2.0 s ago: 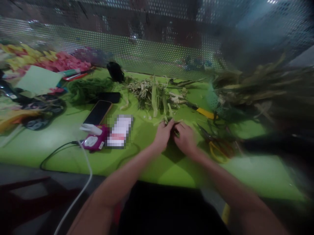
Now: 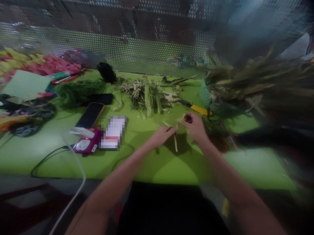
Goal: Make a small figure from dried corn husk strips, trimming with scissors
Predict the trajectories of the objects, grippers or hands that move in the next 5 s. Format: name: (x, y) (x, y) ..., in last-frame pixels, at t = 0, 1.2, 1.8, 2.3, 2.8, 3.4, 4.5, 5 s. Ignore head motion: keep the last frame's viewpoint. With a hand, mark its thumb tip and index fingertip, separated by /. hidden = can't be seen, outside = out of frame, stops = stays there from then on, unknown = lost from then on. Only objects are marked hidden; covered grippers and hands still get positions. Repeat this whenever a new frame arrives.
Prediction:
small corn husk figure: (174, 130) (176, 129) (176, 129) (170, 122) (168, 120) (171, 121) (175, 120) (172, 122)
right hand: (180, 120)/(184, 117) (180, 118)/(181, 121) (179, 121)/(183, 122) (176, 123)/(179, 125) (182, 119)/(183, 115) (170, 125)/(171, 124) (177, 122)/(179, 121) (175, 124)/(175, 124)

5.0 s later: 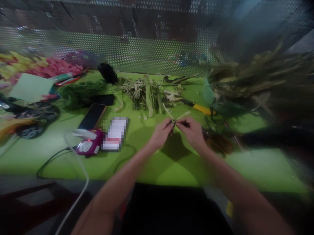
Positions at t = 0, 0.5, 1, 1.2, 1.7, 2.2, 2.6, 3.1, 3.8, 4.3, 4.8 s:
left hand: (174, 124)/(174, 128) (174, 124)/(174, 126) (178, 129)/(177, 130) (176, 127)/(175, 128) (174, 125)/(175, 125) (174, 125)/(175, 125) (172, 124)/(173, 125) (173, 122)/(172, 124) (175, 124)/(175, 125) (177, 132)/(177, 130) (176, 126)/(177, 126)

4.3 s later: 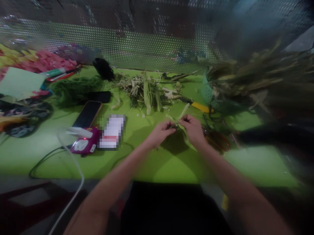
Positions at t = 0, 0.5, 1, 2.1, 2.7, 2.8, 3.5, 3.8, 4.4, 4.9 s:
small corn husk figure: (177, 123) (175, 122) (175, 122) (171, 121) (165, 120) (165, 120) (173, 121) (169, 121) (174, 123) (171, 121)
left hand: (176, 130)/(175, 128) (175, 124)/(176, 124) (176, 126)/(177, 126) (171, 121)/(169, 121) (168, 119)/(166, 118) (168, 119)/(166, 118) (176, 126)/(172, 119) (170, 121)/(167, 119) (173, 128)/(172, 126) (171, 123)/(170, 124)
right hand: (178, 121)/(181, 122) (177, 120)/(178, 120) (176, 121)/(176, 121) (173, 122)/(176, 123) (167, 133)/(159, 132) (166, 133)/(159, 133) (176, 120)/(179, 121) (173, 124)/(176, 118) (179, 119)/(179, 121) (176, 123)/(175, 122)

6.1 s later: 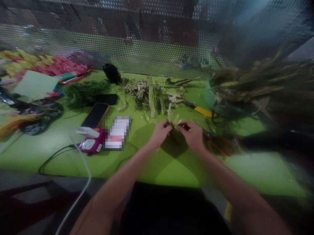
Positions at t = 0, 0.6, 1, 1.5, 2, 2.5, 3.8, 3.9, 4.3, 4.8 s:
small corn husk figure: (174, 125) (177, 126) (177, 126) (176, 127) (175, 128) (174, 130) (167, 121) (167, 121) (163, 122) (178, 129)
left hand: (172, 127)/(173, 127) (179, 132)/(180, 132) (177, 131)/(178, 131) (176, 133)/(176, 127) (176, 135)/(178, 128) (177, 135)/(177, 129) (171, 119)/(167, 118) (171, 119)/(167, 118) (166, 116)/(163, 117) (182, 133)/(179, 134)
right hand: (178, 126)/(177, 125) (176, 127)/(180, 124) (184, 123)/(184, 123) (179, 129)/(178, 128) (179, 131)/(174, 132) (177, 132)/(171, 128) (167, 130)/(166, 133) (169, 131)/(168, 135) (170, 135)/(170, 139) (180, 124)/(182, 126)

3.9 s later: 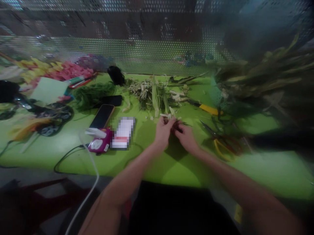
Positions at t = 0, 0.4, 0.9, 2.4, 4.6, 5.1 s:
small corn husk figure: (171, 120) (167, 121) (183, 128) (182, 127) (185, 126) (181, 122)
left hand: (175, 118)/(171, 117) (170, 115)/(167, 116) (187, 132)/(184, 133) (185, 130)/(184, 132) (185, 126)/(184, 130) (178, 121)/(179, 124)
right hand: (173, 130)/(173, 134) (174, 134)/(175, 138) (185, 122)/(187, 124) (184, 123)/(186, 125) (186, 120)/(188, 123) (184, 125)/(185, 123)

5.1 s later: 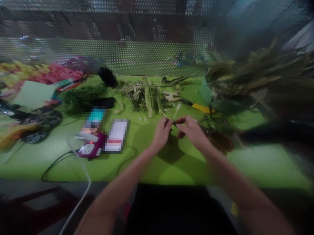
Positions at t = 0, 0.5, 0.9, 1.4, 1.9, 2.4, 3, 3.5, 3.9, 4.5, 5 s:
left hand: (171, 121)/(172, 124) (173, 126)/(174, 125) (172, 130)/(172, 131) (174, 126)/(174, 128) (178, 128)/(177, 131) (179, 131)/(180, 133) (175, 125)/(176, 127) (174, 123)/(175, 124) (172, 124)/(170, 128) (173, 126)/(173, 127) (177, 131)/(178, 131)
right hand: (177, 124)/(178, 122) (177, 126)/(176, 126) (179, 128)/(177, 129) (178, 125)/(178, 124) (178, 123)/(181, 124) (177, 125)/(179, 124) (179, 119)/(180, 119) (177, 124)/(177, 126) (178, 124)/(177, 128) (177, 124)/(177, 125) (177, 123)/(180, 125)

